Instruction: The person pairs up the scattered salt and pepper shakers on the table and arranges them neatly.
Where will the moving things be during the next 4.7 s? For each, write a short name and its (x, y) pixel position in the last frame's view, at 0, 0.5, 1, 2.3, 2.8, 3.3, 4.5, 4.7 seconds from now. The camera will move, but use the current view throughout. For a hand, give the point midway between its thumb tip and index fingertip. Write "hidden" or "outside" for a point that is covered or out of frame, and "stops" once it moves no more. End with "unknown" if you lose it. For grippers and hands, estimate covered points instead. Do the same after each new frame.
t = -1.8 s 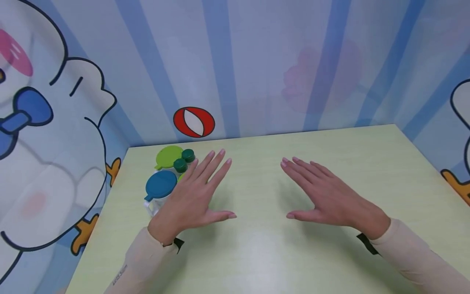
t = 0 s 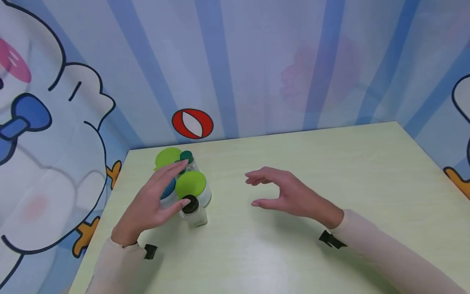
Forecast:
glass shaker with black cap: (194, 211) (194, 211) (194, 211) (195, 215) (197, 217) (198, 218) stops
left hand: (191, 181) (179, 181) (169, 181) (167, 185) stops
right hand: (248, 188) (230, 189) (214, 191) (193, 205) (196, 207) stops

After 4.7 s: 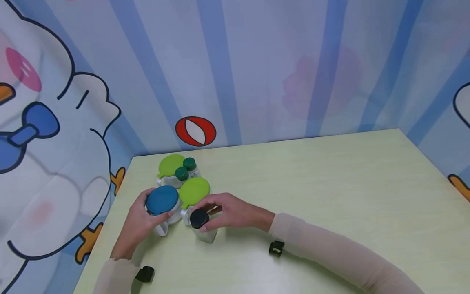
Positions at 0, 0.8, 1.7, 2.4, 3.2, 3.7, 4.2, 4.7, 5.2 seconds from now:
white jar with blue lid: (164, 205) (156, 201) (173, 190) (218, 184) (262, 185) (289, 185) (310, 186) (322, 189) (326, 189)
glass shaker with black cap: (203, 225) (225, 211) (261, 199) (297, 189) (334, 186) (348, 185) (350, 189) (354, 188) (356, 186)
left hand: (169, 195) (161, 191) (177, 180) (219, 175) (260, 176) (286, 177) (306, 179) (316, 180) (320, 182)
right hand: (200, 215) (221, 201) (257, 189) (292, 180) (329, 176) (340, 174) (343, 177) (346, 176) (348, 175)

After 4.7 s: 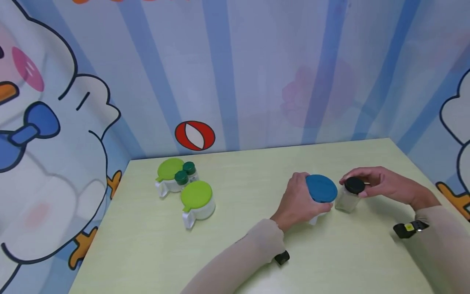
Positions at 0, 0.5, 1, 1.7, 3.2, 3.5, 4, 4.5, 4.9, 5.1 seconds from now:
left hand: (313, 186) (317, 188) (317, 190) (317, 189) (309, 186) (292, 182) (264, 177) (237, 175) (214, 177) (207, 178)
right hand: (342, 182) (344, 181) (345, 180) (349, 180) (337, 163) (321, 162) (291, 168) (266, 171) (251, 173) (246, 173)

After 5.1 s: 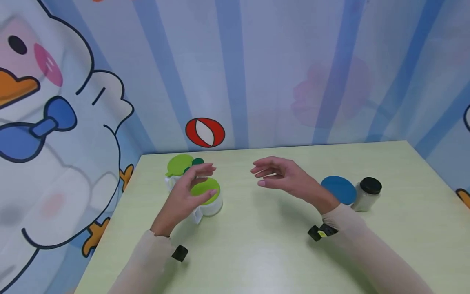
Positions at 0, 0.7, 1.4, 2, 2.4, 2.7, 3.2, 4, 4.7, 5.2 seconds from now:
small shaker with green cap: (198, 164) (198, 164) (198, 164) (198, 164) (198, 164) (198, 164) (203, 171) (206, 171) (210, 172) (212, 171)
left hand: (216, 175) (203, 183) (203, 189) (206, 194) (207, 194) (208, 195) (210, 197) (210, 200) (211, 200) (214, 195)
right hand: (255, 172) (239, 173) (225, 167) (214, 163) (207, 162) (202, 162) (203, 167) (203, 169) (207, 170) (209, 170)

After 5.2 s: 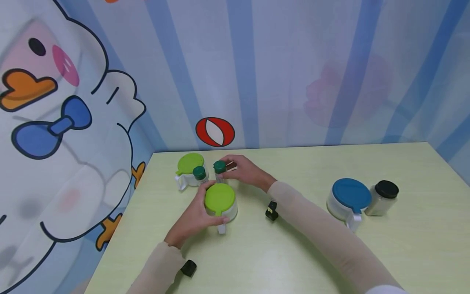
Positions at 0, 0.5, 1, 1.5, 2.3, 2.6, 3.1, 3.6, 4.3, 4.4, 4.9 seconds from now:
white jar with lime lid: (221, 203) (221, 202) (221, 202) (221, 203) (225, 197) (229, 196) (244, 194) (262, 193) (280, 198) (282, 199) (292, 201)
small shaker with green cap: (220, 171) (221, 172) (221, 172) (225, 172) (242, 177) (252, 181) (274, 185) (297, 188) (313, 196) stops
left hand: (222, 194) (222, 192) (223, 193) (224, 194) (227, 189) (232, 188) (246, 186) (262, 185) (279, 189) (281, 190) (289, 192)
right hand: (218, 169) (219, 169) (219, 170) (222, 170) (239, 174) (249, 177) (270, 181) (290, 182) (307, 188) stops

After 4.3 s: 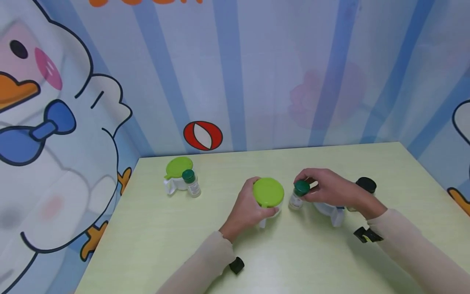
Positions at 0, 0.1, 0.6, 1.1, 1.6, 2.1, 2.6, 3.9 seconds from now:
white jar with lime lid: (268, 198) (270, 198) (279, 199) stops
left hand: (267, 190) (269, 190) (277, 192) (267, 188) (227, 177) (190, 165) (181, 160) (187, 172)
right hand: (293, 187) (293, 188) (293, 189) (294, 185) (254, 180) (219, 185) (201, 176) (196, 180)

